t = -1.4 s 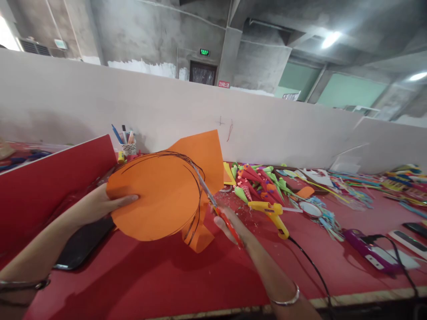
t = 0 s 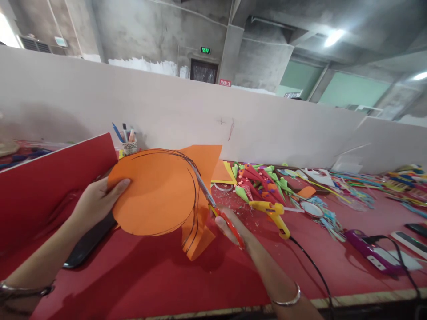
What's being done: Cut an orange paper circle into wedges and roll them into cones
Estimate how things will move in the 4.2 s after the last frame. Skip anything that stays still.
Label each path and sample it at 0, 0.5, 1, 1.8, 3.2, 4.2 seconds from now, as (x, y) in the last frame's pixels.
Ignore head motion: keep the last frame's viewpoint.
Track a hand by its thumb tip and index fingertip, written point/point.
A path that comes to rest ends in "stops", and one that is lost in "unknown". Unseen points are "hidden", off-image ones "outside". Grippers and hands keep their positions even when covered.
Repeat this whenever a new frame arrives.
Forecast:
orange paper circle: (153, 193) (155, 193) (151, 200) (150, 204) hidden (95, 195)
orange paper sheet with curved cutout: (205, 178) (204, 182) (203, 196) (198, 228) (188, 220) (188, 220)
scissors with red and yellow handles: (216, 209) (216, 209) (217, 211) (216, 211) (212, 210) (224, 216)
left hand: (129, 182)/(127, 187) (131, 184)/(126, 193) (131, 184)/(126, 191) (137, 184)/(132, 191) unknown
right hand: (216, 217)/(216, 221) (215, 215)/(220, 222) (211, 217)/(218, 221) (211, 218)/(218, 222) (205, 222)/(218, 221) (223, 223)/(230, 224)

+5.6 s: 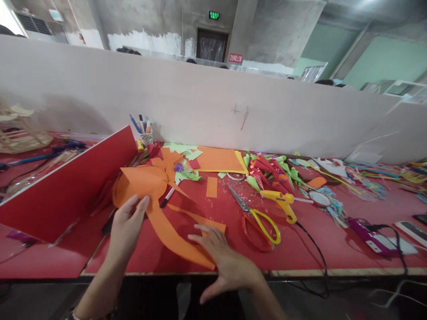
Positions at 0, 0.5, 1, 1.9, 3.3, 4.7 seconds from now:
orange paper sheet with curved cutout: (167, 229) (199, 197) (198, 153) (204, 182) (205, 188) (194, 200)
left hand: (149, 199)/(152, 199) (157, 211)/(162, 199) (164, 197)/(155, 208) (196, 204)/(198, 179) (205, 212)/(210, 203) (197, 212)/(194, 215)
right hand: (203, 302)/(189, 239) (233, 206)/(227, 202) (249, 151)/(248, 153) (189, 211)/(186, 203) (231, 165)/(229, 164) (202, 182)/(207, 186)

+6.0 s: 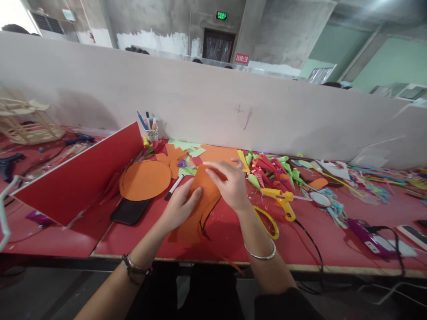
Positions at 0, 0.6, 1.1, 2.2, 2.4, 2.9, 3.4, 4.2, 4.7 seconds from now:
orange paper sheet with curved cutout: (202, 199) (200, 197) (201, 198) (181, 208) (176, 211) (176, 207) (180, 205) (184, 206) (187, 203)
left hand: (202, 188)/(201, 193) (197, 185)/(200, 179) (201, 215)/(202, 213) (180, 223)/(174, 228) (177, 227)/(170, 233) (174, 228)/(162, 233) (178, 223)/(172, 231) (182, 224)/(180, 211) (182, 236)/(191, 232)
right hand: (208, 169)/(203, 167) (206, 172)/(205, 171) (222, 159)/(218, 163) (210, 196)/(206, 185) (209, 196)/(206, 190) (213, 192)/(215, 193) (219, 181)/(216, 182) (196, 235)/(194, 235) (207, 228)/(207, 229)

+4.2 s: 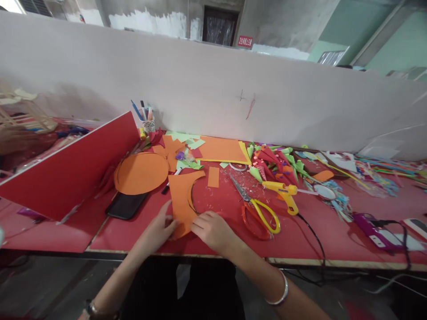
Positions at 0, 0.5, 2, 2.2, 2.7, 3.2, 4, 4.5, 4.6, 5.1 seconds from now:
orange paper sheet with curved cutout: (181, 200) (185, 197) (185, 198) (184, 199) (185, 202) (184, 202) (187, 205) (182, 212) (183, 213) (186, 212)
left hand: (179, 219)/(178, 205) (179, 231)/(189, 226) (194, 239)/(194, 227) (194, 240)/(197, 220) (191, 240)/(197, 228) (194, 237)/(198, 227) (192, 255)/(197, 230) (187, 240)/(192, 242) (187, 231)/(193, 235) (173, 214)/(173, 199)
right hand: (194, 230)/(192, 230) (206, 223)/(205, 224) (212, 221)/(200, 210) (206, 225)/(194, 215) (211, 226)/(196, 228) (214, 224)/(202, 223) (211, 252)/(209, 231) (212, 243)/(209, 245) (212, 233)/(209, 235) (194, 198)/(194, 201)

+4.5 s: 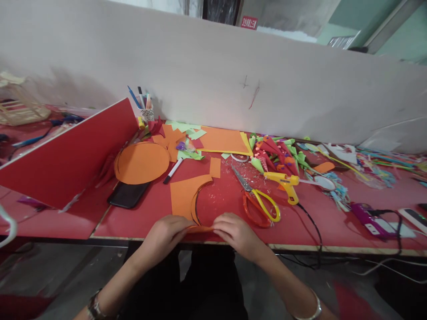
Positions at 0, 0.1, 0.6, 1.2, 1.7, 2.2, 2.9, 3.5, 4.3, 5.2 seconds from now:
left hand: (189, 228)/(194, 229) (189, 219)/(195, 223) (175, 203)/(174, 189) (191, 211)/(198, 203) (201, 231)/(203, 208) (204, 238)/(204, 208) (201, 249)/(205, 211) (183, 229)/(186, 219) (185, 219)/(195, 211) (202, 232)/(200, 203)
right hand: (214, 230)/(210, 232) (214, 221)/(211, 223) (195, 188)/(195, 191) (188, 187)/(189, 188) (187, 186)/(190, 187) (186, 186)/(189, 186) (190, 181)/(192, 179) (204, 192)/(199, 189) (201, 209)/(202, 208) (207, 210)/(201, 204)

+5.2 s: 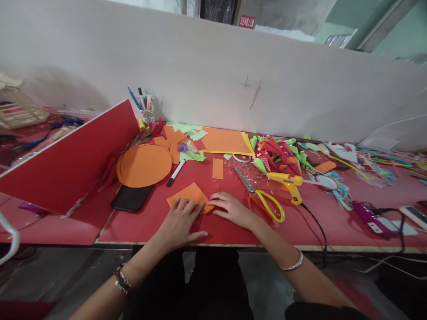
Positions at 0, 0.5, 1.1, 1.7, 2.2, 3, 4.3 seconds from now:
orange paper sheet with curved cutout: (190, 196) (190, 197) (190, 197) (191, 219) (192, 212) (190, 211) (190, 209)
left hand: (208, 235)/(205, 205) (208, 240)/(207, 207) (204, 235)/(207, 204) (183, 243)/(191, 222) (186, 223)/(190, 220) (180, 211)/(178, 205) (193, 255)/(195, 212)
right hand: (212, 212)/(206, 206) (214, 216)/(205, 212) (216, 232)/(207, 216) (207, 227)/(205, 210) (199, 233)/(200, 219) (198, 210)/(201, 215) (198, 208)/(198, 210)

